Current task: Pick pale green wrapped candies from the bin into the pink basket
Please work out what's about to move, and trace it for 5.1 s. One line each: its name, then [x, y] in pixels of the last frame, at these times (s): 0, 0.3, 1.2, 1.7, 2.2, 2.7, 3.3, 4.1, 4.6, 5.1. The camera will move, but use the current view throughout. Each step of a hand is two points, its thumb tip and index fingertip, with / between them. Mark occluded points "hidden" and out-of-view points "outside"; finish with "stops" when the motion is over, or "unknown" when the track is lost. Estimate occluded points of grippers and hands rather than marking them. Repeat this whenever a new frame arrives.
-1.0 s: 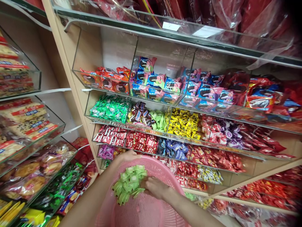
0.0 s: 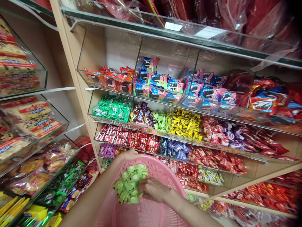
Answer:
right hand: [144, 195]/[142, 195] [139, 199]/[139, 197] [137, 208]/[132, 202] unknown

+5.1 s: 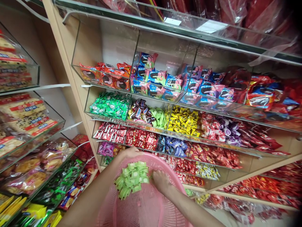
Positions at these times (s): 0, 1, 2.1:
right hand: [156, 176]/[154, 176] [150, 183]/[151, 173] [138, 200]/[137, 190]

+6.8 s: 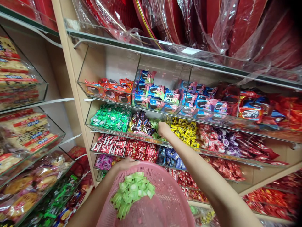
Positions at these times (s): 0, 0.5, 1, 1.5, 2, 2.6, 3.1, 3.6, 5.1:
pink plastic basket: [146, 208] [145, 208] [145, 208] [146, 209] [145, 215] [145, 219] stops
small handful of pale green wrapped candies: [156, 127] [154, 127] [157, 125] [158, 128] [137, 199] hidden hidden hidden hidden
right hand: [160, 133]/[158, 128] [158, 133]/[157, 128] [158, 128]/[158, 124] [156, 132]/[157, 130] [139, 203]/[136, 200] [140, 219]/[136, 205] [143, 214]/[135, 203] [141, 210]/[138, 203] [139, 213]/[135, 208]

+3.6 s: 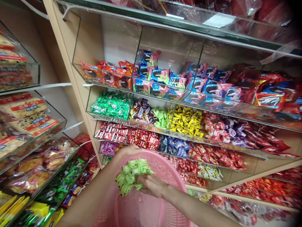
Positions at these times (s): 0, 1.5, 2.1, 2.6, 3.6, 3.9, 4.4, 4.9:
right hand: [141, 191]/[139, 184] [140, 193]/[136, 188] [144, 195]/[142, 190] [149, 188]/[149, 189] [158, 171]/[157, 172] [155, 180]/[156, 177] [153, 177]/[153, 175] [150, 176]/[147, 172]

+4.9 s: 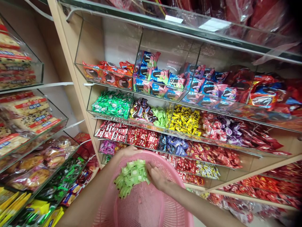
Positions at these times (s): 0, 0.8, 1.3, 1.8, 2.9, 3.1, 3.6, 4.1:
pink plastic basket: [143, 199] [144, 199] [145, 198] [144, 199] [145, 198] [144, 198] [145, 193] [144, 187]

